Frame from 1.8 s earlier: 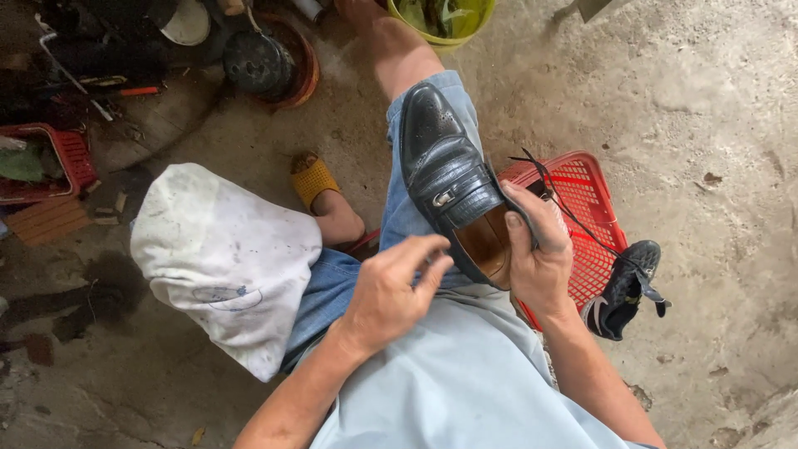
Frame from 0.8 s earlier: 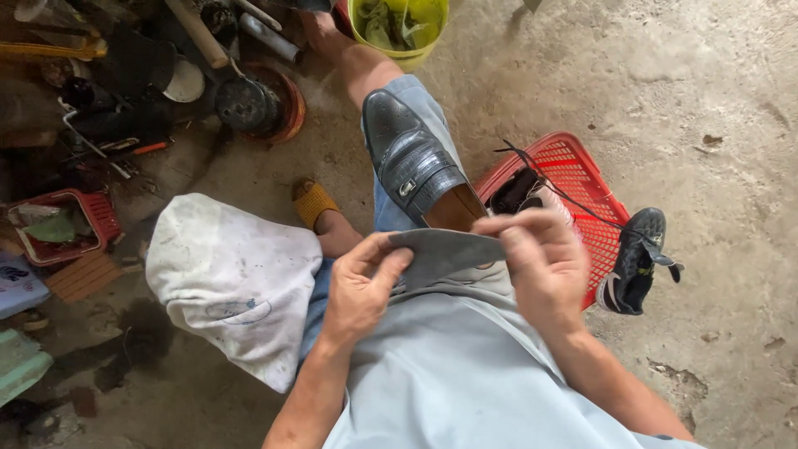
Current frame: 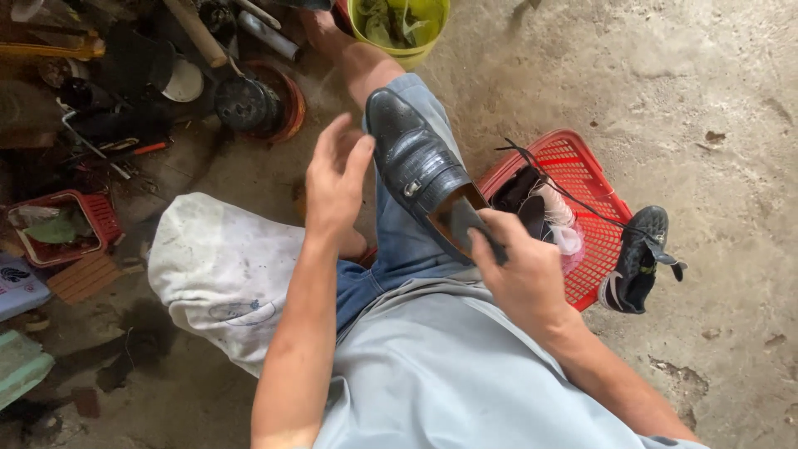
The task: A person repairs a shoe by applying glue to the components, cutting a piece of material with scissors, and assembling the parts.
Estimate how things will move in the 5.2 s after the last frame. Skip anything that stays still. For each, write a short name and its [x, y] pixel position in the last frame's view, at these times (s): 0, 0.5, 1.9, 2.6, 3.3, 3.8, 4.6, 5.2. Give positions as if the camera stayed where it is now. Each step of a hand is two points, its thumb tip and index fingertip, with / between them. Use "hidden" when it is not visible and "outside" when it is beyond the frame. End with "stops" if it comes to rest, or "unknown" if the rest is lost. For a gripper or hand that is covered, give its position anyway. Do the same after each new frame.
black leather loafer with buckle: [424, 170] [428, 189] [432, 196] [417, 193] [407, 191] [407, 191] [412, 186] [412, 183]
dark gray leather piece: [474, 228] [479, 244] hidden [537, 211] [496, 228] [477, 269] [505, 247] [485, 227]
left hand: [370, 134]/[352, 118] [379, 139]/[379, 121] [385, 156]/[382, 136] [365, 176]/[348, 150] [377, 223]/[350, 200] [423, 263]/[429, 257] [369, 144]/[363, 128] [377, 144]/[384, 142]
right hand: [473, 233]/[478, 217] [484, 231]/[471, 224] [437, 221]/[425, 214] [534, 225]/[550, 201] [489, 237]/[505, 209] [545, 273]/[490, 248] [508, 252]/[497, 228] [481, 208]/[464, 195]

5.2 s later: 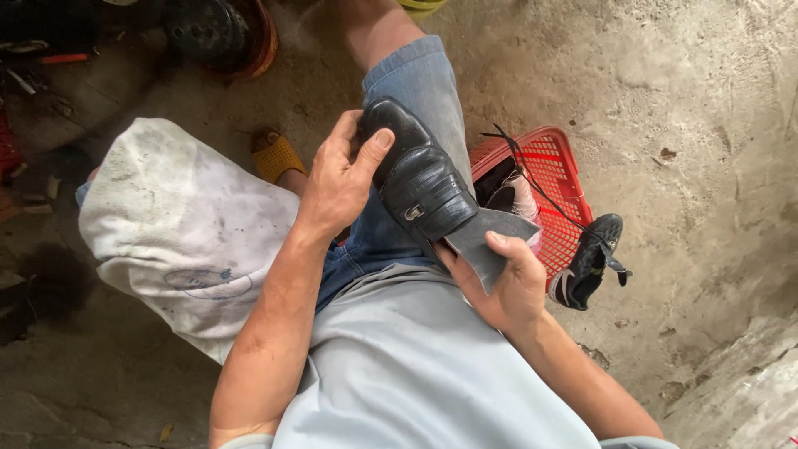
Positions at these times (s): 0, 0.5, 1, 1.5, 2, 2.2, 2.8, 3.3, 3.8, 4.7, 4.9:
black leather loafer with buckle: [420, 182] [424, 188] [425, 191] [429, 190] [426, 190] [426, 191] [433, 202] [435, 201] [432, 199] [404, 208] [407, 210]
dark gray leather piece: [489, 239] [490, 253] [477, 241] [470, 251] hidden hidden hidden hidden hidden hidden hidden
left hand: [386, 128]/[389, 124] [388, 132]/[389, 128] [391, 136]/[392, 132] [398, 140]/[399, 136] [393, 140]/[394, 136] [395, 143]/[396, 136] [407, 155]/[404, 152] [407, 153]/[401, 153] [405, 151]/[401, 152] [372, 162]/[383, 114] [376, 163]/[385, 121]
right hand: [489, 219]/[470, 200] [468, 259]/[465, 233] [437, 248]/[438, 221] [457, 236]/[456, 203] [433, 223]/[430, 194] [430, 217]/[427, 188] [435, 225]/[436, 195] [445, 211]/[448, 181] [445, 212]/[450, 184] [442, 215]/[450, 186] [447, 227]/[455, 199]

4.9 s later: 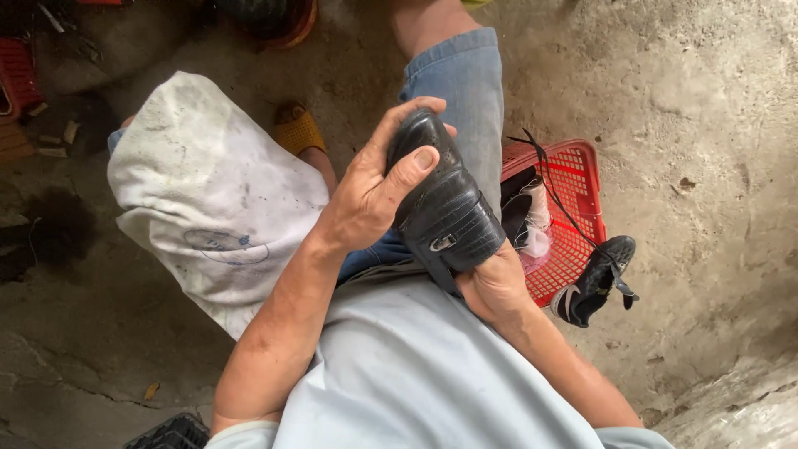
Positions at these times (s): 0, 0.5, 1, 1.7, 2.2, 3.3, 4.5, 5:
black leather loafer with buckle: [445, 203] [453, 205] [457, 201] [460, 209] [466, 186] [449, 176] [453, 152] [453, 159]
dark gray leather piece: hidden hidden hidden hidden hidden [470, 111] [428, 162] [431, 165]
left hand: [431, 152]/[442, 110] [447, 156]/[455, 112] [448, 147]/[458, 105] [447, 153]/[462, 111] [427, 212]/[438, 126] [418, 185]/[399, 119] [410, 131]/[402, 125] [412, 133]/[410, 128]
right hand: [473, 227]/[486, 199] [483, 218]/[499, 193] [487, 208]/[504, 182] [492, 209]/[510, 182] [502, 203]/[524, 180] [502, 125]/[495, 120] [430, 224]/[433, 186] [429, 192]/[429, 129]

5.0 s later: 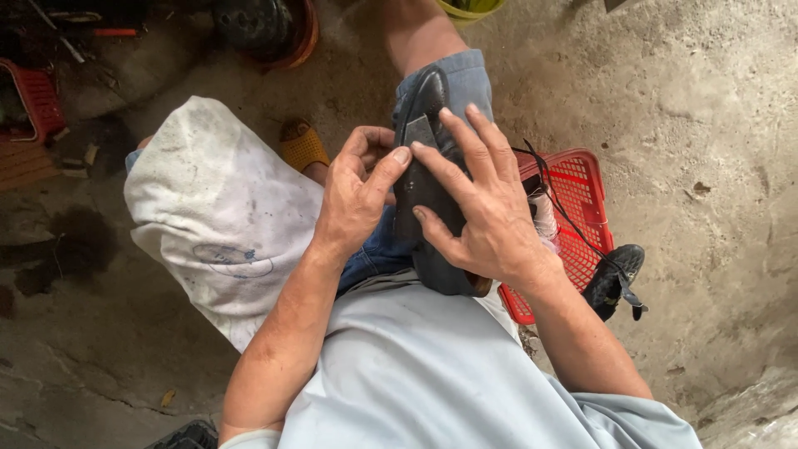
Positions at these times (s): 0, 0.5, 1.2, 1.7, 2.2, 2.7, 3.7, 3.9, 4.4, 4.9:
black leather loafer with buckle: [443, 175] [446, 179] [452, 178] [443, 178] [436, 204] [441, 189] [459, 168] [458, 162] [457, 160] [462, 154]
dark gray leather piece: [421, 181] [415, 181] [417, 194] [413, 196] [409, 242] [419, 225] [393, 209] [397, 211] [402, 210] [430, 201]
left hand: [402, 151]/[401, 146] [393, 149]/[395, 145] [395, 152]/[395, 138] [388, 156]/[391, 141] [370, 211]/[375, 184] [387, 223]/[377, 218] [414, 162]/[405, 156] [423, 161]/[406, 160] [427, 164]/[401, 153] [434, 176]/[441, 150]
right hand: [420, 207]/[417, 147] [419, 208]/[434, 143] [487, 210]/[450, 187] [448, 177]/[422, 174] [451, 214]/[418, 209] [466, 192]/[436, 191] [474, 179]/[460, 168] [473, 174]/[458, 166] [472, 168]/[456, 159] [476, 170]/[459, 156]

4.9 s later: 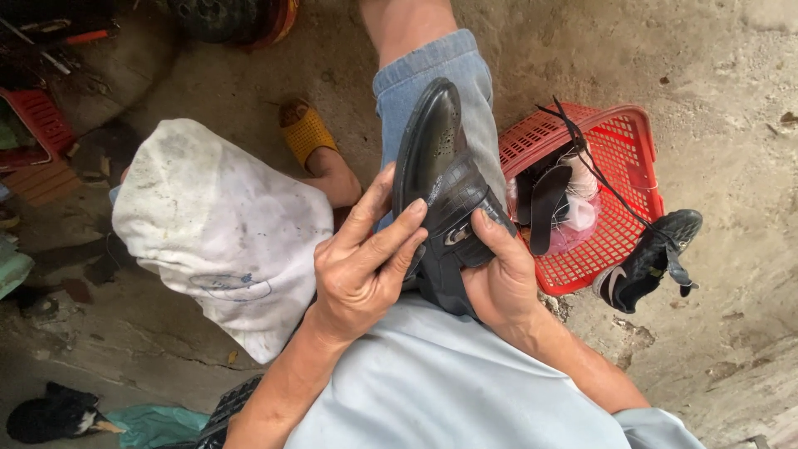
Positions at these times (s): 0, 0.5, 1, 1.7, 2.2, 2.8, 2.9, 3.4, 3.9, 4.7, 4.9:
left hand: [418, 228]/[421, 206] [422, 227]/[425, 209] [420, 225]/[423, 199] [434, 223]/[439, 182] [421, 249]/[415, 210] [418, 244]/[418, 223] [415, 246]/[412, 213] [413, 240]/[420, 211] [422, 225]/[420, 205] [425, 220]/[417, 201] [431, 223]/[414, 201]
right hand: [473, 207]/[450, 195] [471, 210]/[450, 191] [470, 209]/[449, 189] [476, 211]/[453, 189] [488, 210]/[457, 186] [458, 242]/[452, 199] [457, 239]/[452, 199] [457, 222]/[450, 191] [452, 224]/[451, 189] [449, 217]/[448, 184] [453, 216]/[451, 183]

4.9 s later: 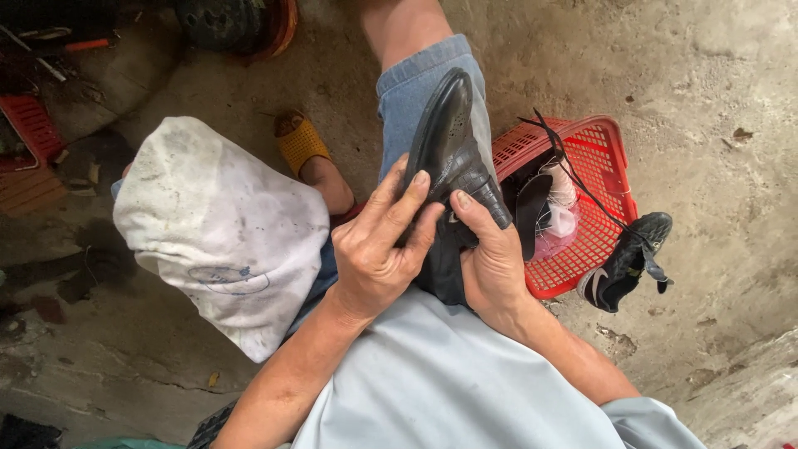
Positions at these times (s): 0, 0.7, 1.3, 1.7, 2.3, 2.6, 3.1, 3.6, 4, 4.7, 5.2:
black leather loafer with buckle: [454, 183] [462, 199] [274, 335] [313, 407] [354, 416] [361, 409] [360, 379] [365, 367] [357, 307] [458, 199] [462, 239]
dark gray leather piece: hidden [420, 287] [243, 432] outside outside outside outside [321, 429] [316, 389] [363, 295] [379, 288]
left hand: [436, 202]/[422, 176] [448, 230]/[411, 164] [236, 388]/[239, 275] [287, 448]/[293, 319] outside/[347, 322] [350, 441]/[354, 316] [316, 421]/[348, 307] [336, 394]/[348, 283] [307, 343]/[329, 252] [353, 236]/[375, 228] [366, 214]/[361, 187]
right hand: [456, 196]/[452, 169] [481, 221]/[466, 210] [417, 363]/[401, 351] [369, 392]/[358, 396] [390, 415]/[370, 397] [400, 407]/[377, 391] [388, 376]/[388, 343] [370, 372]/[368, 370] [408, 326]/[429, 198] [488, 253]/[505, 195] [486, 286]/[491, 261]

